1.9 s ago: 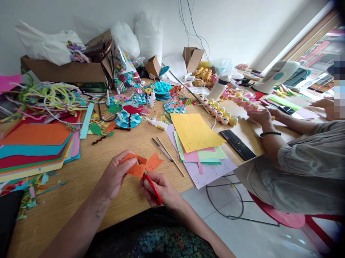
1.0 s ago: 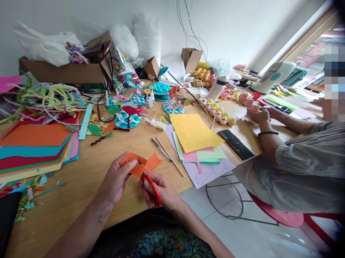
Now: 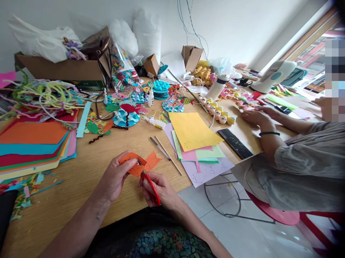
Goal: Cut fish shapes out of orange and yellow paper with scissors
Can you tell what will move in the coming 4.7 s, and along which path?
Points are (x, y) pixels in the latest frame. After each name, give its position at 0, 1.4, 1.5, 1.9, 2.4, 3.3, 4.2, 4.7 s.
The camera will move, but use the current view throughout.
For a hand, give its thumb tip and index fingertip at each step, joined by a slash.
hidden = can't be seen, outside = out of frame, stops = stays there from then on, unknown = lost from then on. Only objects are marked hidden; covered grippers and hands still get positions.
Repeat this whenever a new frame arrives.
right hand: (143, 178)/(137, 188) (141, 177)/(136, 185) (141, 177)/(137, 185) (141, 177)/(137, 186) (141, 178)/(138, 187) (142, 181)/(139, 191) (144, 181)/(140, 191) (143, 183)/(142, 193)

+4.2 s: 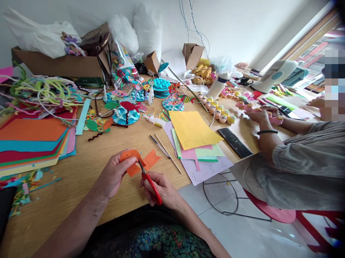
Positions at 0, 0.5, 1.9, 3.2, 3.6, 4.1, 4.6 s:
orange paper with drawn fish outline: (132, 159) (131, 159) (132, 158) (133, 163) (138, 164) (142, 163) (142, 165)

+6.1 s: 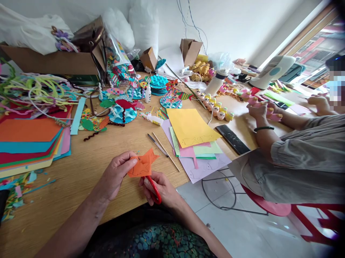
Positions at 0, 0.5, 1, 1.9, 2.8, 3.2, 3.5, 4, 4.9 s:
red-handled scissors: (152, 185) (153, 188) (153, 188) (150, 183) (145, 184) (145, 183) stops
orange paper with drawn fish outline: (140, 166) (138, 168) (138, 169) (134, 166) (128, 164) (130, 164) (131, 164) (132, 164) (128, 161)
left hand: (139, 160)/(138, 167) (138, 162)/(136, 168) (138, 161)/(135, 167) (136, 157)/(135, 162) (134, 158)/(131, 163) (136, 158)/(133, 162) (137, 158)/(133, 163) (137, 158)/(134, 162) (135, 158)/(132, 160)
right hand: (144, 178)/(137, 187) (142, 183)/(136, 190) (144, 181)/(138, 189) (141, 179)/(137, 187) (136, 178)/(129, 185) (136, 179)/(132, 185) (137, 176)/(133, 184) (136, 177)/(134, 185) (140, 178)/(135, 188)

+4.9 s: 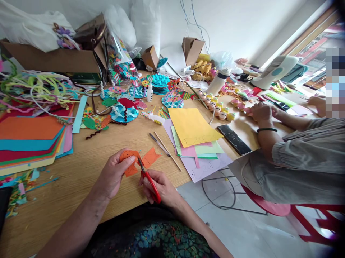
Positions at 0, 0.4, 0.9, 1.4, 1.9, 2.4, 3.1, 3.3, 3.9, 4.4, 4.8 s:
red-handled scissors: (149, 180) (149, 181) (148, 181) (148, 182) (148, 181) (147, 181) (141, 181) stops
orange paper with drawn fish outline: (131, 160) (130, 159) (129, 157) (130, 158) (130, 159) (130, 159) (124, 160) (124, 160) (123, 161) (124, 163) (125, 164)
left hand: (138, 157)/(135, 159) (138, 157)/(135, 159) (136, 157)/(134, 160) (137, 158)/(136, 161) (138, 158)/(137, 160) (136, 157)/(135, 159) (130, 156)/(129, 158) (129, 156)/(128, 158) (128, 158)/(127, 160) (131, 158)/(129, 160) (133, 159)/(130, 162)
right hand: (143, 177)/(138, 187) (142, 179)/(138, 187) (141, 178)/(141, 188) (142, 178)/(140, 188) (139, 179)/(138, 188) (140, 178)/(140, 187) (133, 176)/(133, 186) (131, 177)/(130, 186) (131, 177)/(134, 186) stops

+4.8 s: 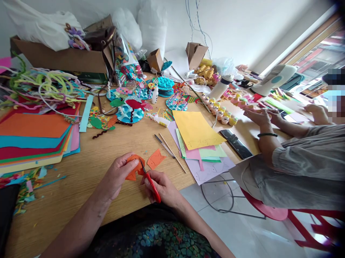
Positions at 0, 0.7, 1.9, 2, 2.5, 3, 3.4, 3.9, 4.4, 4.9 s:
orange paper with drawn fish outline: (135, 165) (134, 165) (134, 168) (135, 169) (135, 169) (136, 170) (136, 169) (134, 171) (132, 172) (131, 173)
left hand: (142, 160)/(139, 163) (141, 160)/(138, 163) (144, 162)/(139, 166) (144, 163)/(140, 167) (144, 162)/(140, 168) (144, 163)/(140, 169) (145, 162)/(141, 168) (144, 164)/(138, 172) (143, 166)/(137, 173) (144, 168)/(139, 174)

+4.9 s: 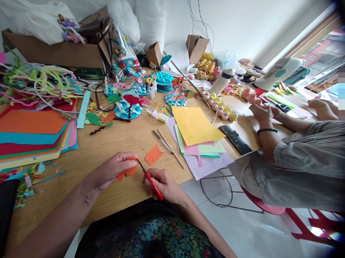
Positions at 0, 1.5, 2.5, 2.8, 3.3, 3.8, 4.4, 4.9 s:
red-handled scissors: (150, 180) (153, 180) (145, 174) (145, 175) (147, 175) stops
orange paper with drawn fish outline: (128, 168) (127, 168) (121, 151) (120, 151) (124, 152) stops
left hand: (141, 163)/(136, 170) (141, 165)/(135, 169) (135, 152)/(133, 156) (134, 152)/(132, 158) (138, 154)/(135, 159) (138, 154)/(135, 160) (137, 155)/(135, 162) (139, 155)/(137, 162)
right hand: (142, 177)/(146, 186) (146, 179)/(152, 188) (137, 171)/(134, 179) (137, 173)/(134, 180) (139, 173)/(136, 180) (140, 173)/(138, 180) stops

